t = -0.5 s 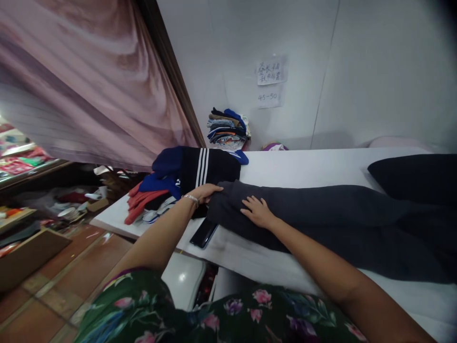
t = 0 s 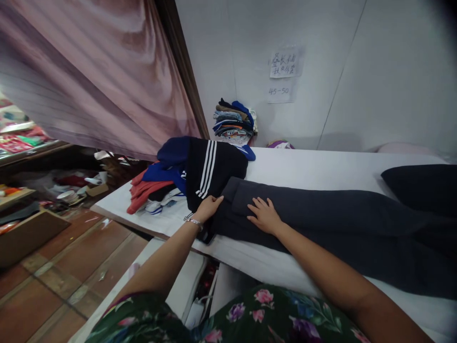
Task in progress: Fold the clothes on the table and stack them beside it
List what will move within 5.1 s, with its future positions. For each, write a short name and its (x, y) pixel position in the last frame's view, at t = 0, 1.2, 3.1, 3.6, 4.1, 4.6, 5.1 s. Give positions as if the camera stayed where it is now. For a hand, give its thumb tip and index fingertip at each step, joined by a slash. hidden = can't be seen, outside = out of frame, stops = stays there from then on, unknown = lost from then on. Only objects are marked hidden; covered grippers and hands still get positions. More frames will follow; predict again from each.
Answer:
dark grey garment: (336, 226) (332, 227) (408, 229) (399, 233) (376, 230) (316, 220) (310, 222)
left hand: (224, 198)/(217, 203) (237, 193)/(238, 200) (384, 241)/(374, 215) (375, 228)/(364, 210) (337, 202)/(326, 198) (281, 200)/(272, 192) (278, 178)/(279, 182)

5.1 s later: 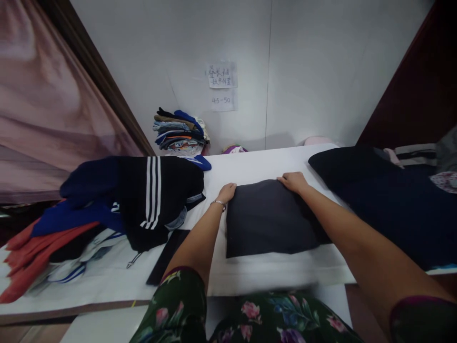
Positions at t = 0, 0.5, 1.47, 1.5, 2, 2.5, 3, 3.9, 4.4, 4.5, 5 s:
dark grey garment: (270, 217) (273, 219) (278, 215) (278, 215) (278, 215) (278, 215) (278, 215) (279, 216) (285, 211) (286, 208) (278, 216)
left hand: (235, 184)/(238, 187) (239, 187)/(240, 191) (241, 246)/(253, 226) (241, 246)/(253, 227) (246, 249)/(252, 228) (269, 218)/(265, 202) (262, 202)/(254, 191) (241, 201)/(244, 206) (248, 190)/(251, 195) (249, 186)/(251, 191) (246, 199)/(247, 202)
right hand: (278, 177)/(283, 179) (288, 183)/(291, 188) (331, 230)/(309, 216) (331, 227)/(310, 214) (328, 243)/(310, 221) (282, 217)/(282, 199) (282, 196)/(283, 185) (338, 216)/(339, 207) (336, 249)/(326, 249) (319, 248)/(308, 250) (321, 216)/(304, 213)

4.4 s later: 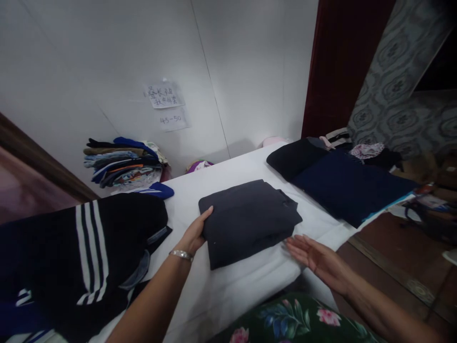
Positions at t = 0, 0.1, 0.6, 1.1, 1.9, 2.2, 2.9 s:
dark grey garment: (248, 220) (248, 217) (244, 227) (242, 228) (309, 168) (337, 159) (346, 174)
left hand: (214, 208)/(219, 212) (215, 204)/(218, 208) (214, 219)/(216, 221) (209, 231)/(208, 225) (270, 175)/(266, 169) (305, 166)/(299, 162) (327, 171)/(318, 175)
right hand: (301, 236)/(295, 238) (288, 241)/(281, 246) (284, 211)/(271, 211) (275, 211)/(272, 208) (343, 165)/(343, 160) (377, 154)/(375, 153) (386, 172)/(389, 169)

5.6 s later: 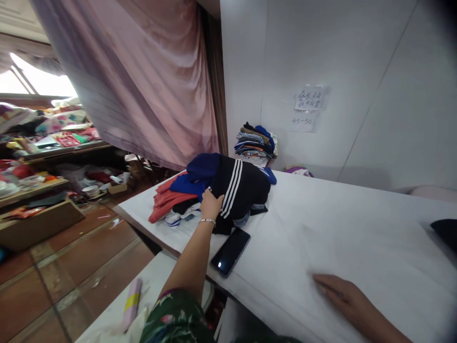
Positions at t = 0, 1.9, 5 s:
black jacket with white stripes: (239, 191) (387, 270) (375, 233)
left hand: (222, 196)/(211, 190) (315, 227)/(310, 211) (305, 121)/(308, 108)
right hand: (323, 292)/(314, 278) outside outside

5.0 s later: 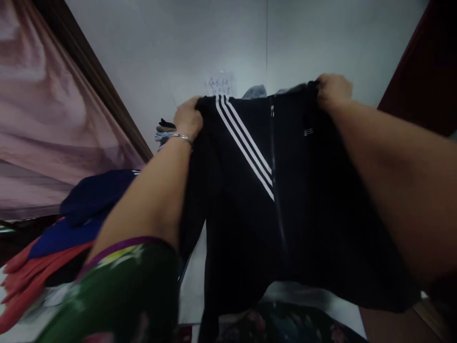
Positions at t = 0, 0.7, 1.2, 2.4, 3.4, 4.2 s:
black jacket with white stripes: (278, 195) (268, 231) (269, 231) (270, 231) hidden (256, 237)
left hand: (200, 114)/(198, 99) (219, 228)/(221, 223) (200, 217)/(194, 212) (212, 220)/(212, 217) (244, 239)/(242, 228) (275, 214)/(276, 211)
right hand: (327, 82)/(321, 97) (327, 222)/(322, 214) (345, 228)/(337, 218) (340, 217)/(332, 215) unknown

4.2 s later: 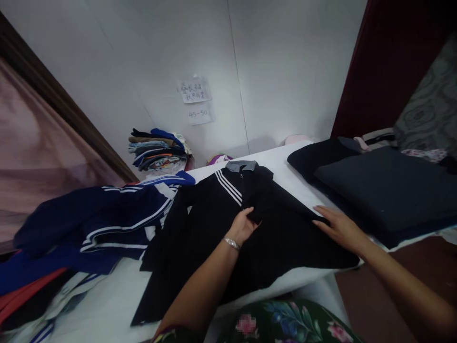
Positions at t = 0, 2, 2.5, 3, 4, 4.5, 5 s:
black jacket with white stripes: (239, 233) (235, 236) (227, 234) (231, 239) (237, 237) (229, 233) (231, 238)
left hand: (254, 209)/(255, 206) (244, 173)/(243, 177) unknown
right hand: (314, 221)/(310, 210) (310, 269)/(294, 253) (277, 281)/(269, 277) (256, 217)/(250, 208) (246, 202)/(249, 193) (248, 197)/(249, 194) (255, 164)/(250, 172)

